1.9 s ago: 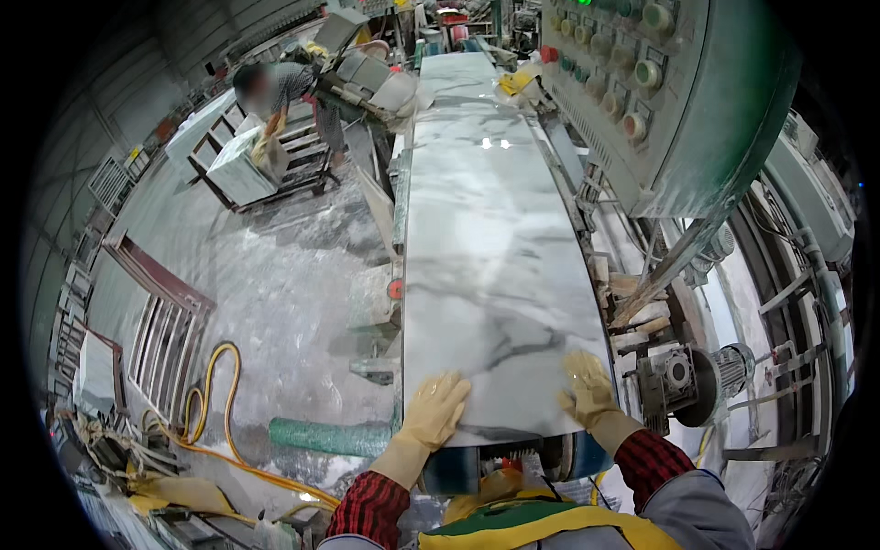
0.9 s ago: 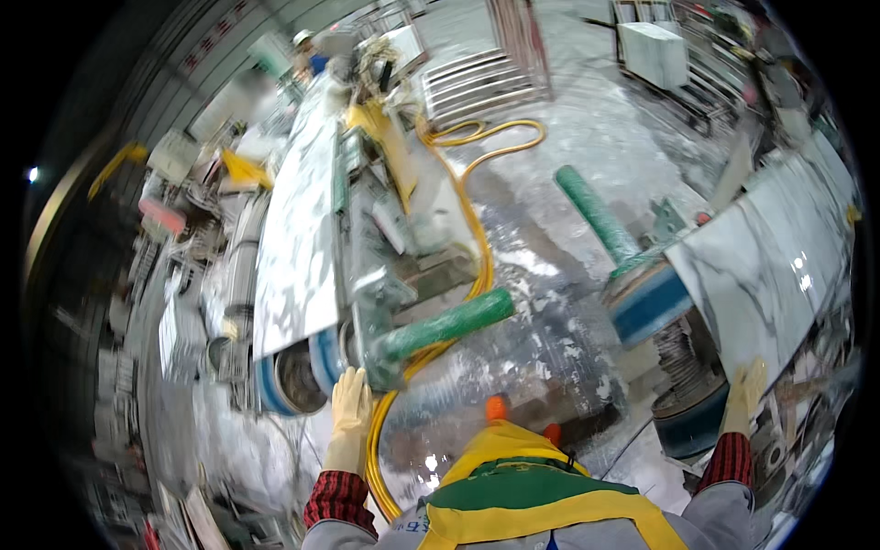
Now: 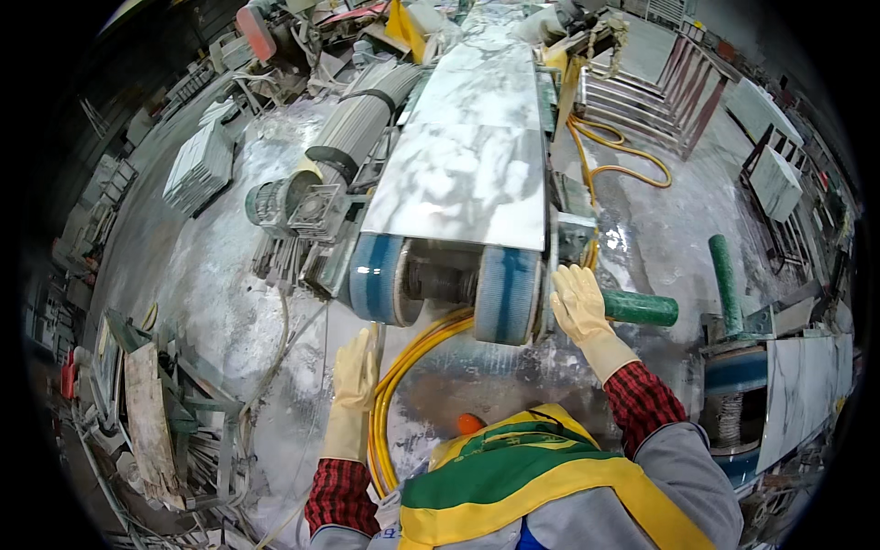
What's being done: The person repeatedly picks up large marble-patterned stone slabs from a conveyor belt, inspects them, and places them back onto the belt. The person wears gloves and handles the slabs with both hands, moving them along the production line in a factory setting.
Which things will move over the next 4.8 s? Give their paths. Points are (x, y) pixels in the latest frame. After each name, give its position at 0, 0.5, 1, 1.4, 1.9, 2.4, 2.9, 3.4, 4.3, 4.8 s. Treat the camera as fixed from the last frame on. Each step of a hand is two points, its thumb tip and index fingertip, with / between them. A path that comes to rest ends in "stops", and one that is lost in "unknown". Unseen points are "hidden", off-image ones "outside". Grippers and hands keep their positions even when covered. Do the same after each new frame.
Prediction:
gray and white mottled marble slab: (465, 186) (465, 186) (455, 190) (457, 187) (453, 185) (455, 186) (455, 191) (451, 193) (452, 197) (452, 201)
left hand: (370, 355)/(367, 333) (371, 337)/(363, 308) (385, 269)/(372, 236) (408, 227)/(408, 201) (411, 225)/(411, 203) (411, 226)/(409, 205) (409, 229)/(407, 208) (406, 236)/(405, 214) (403, 241)/(403, 219) (402, 245)/(402, 222)
right hand: (556, 297)/(557, 275) (508, 230)/(514, 205) (494, 202)/(506, 182) (507, 235)/(523, 215) (517, 221)/(528, 199) (519, 219)/(529, 196) (517, 222)/(529, 199) (513, 222)/(526, 200) (513, 229)/(526, 205) (513, 231)/(526, 208)

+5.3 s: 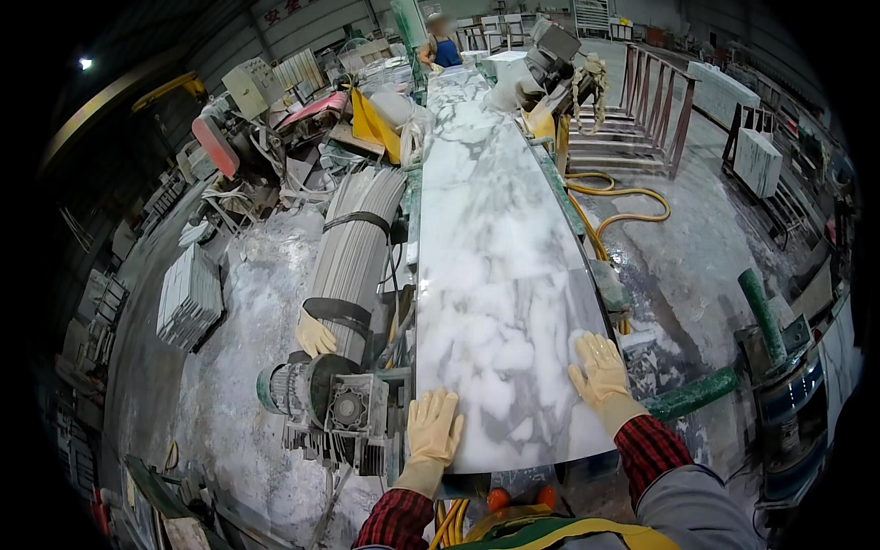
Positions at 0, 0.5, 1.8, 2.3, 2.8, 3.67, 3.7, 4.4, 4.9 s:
gray and white mottled marble slab: (509, 366) (510, 369) (510, 381) (512, 387) (515, 392) (515, 395) (517, 395) (520, 398) (519, 402)
left hand: (460, 419)/(453, 396) (460, 422)/(453, 399) (461, 427)/(455, 403) (461, 430)/(454, 408) (462, 435)/(454, 414) (477, 415)/(471, 388) (477, 414)/(472, 387) (475, 383)/(469, 356) (469, 363)/(460, 337)
right hand: (573, 370)/(582, 340) (573, 374)/(581, 344) (590, 434)/(598, 409) (596, 458)/(604, 439) (597, 466)/(602, 447) (583, 445)/(593, 422) (584, 445)/(593, 422) (585, 450)/(591, 428) (589, 455)/(593, 431)

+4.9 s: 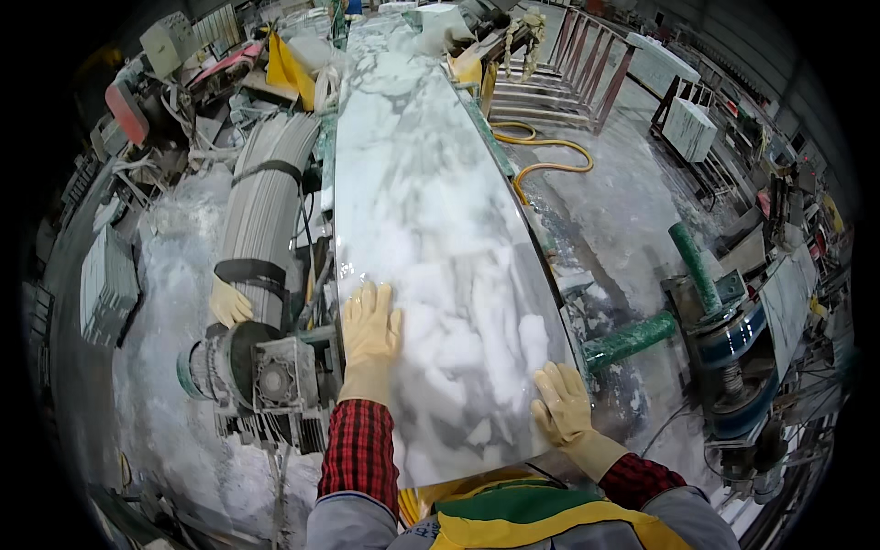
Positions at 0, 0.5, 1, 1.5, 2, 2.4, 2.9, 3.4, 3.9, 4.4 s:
gray and white mottled marble slab: (457, 351) (458, 359) (467, 368) (463, 367) (463, 371) (468, 360) (479, 349) (649, 353) (702, 401) (714, 394)
left hand: (396, 313)/(384, 285) (462, 411)/(457, 380) (452, 444)/(460, 417) (416, 373)/(417, 345) (409, 327)/(412, 299) (407, 276)/(400, 256) (399, 267)/(369, 248) (530, 285)/(499, 301) (659, 343)/(646, 351) (704, 336)/(688, 339)
right hand: (540, 401)/(540, 376) (534, 398)/(540, 373) (557, 441)/(558, 421) (549, 460)/(555, 450) (505, 457)/(507, 473) (496, 456)/(500, 468) (487, 436)/(472, 458) (667, 438)/(669, 422) (734, 431)/(730, 429) (734, 426)/(730, 430)

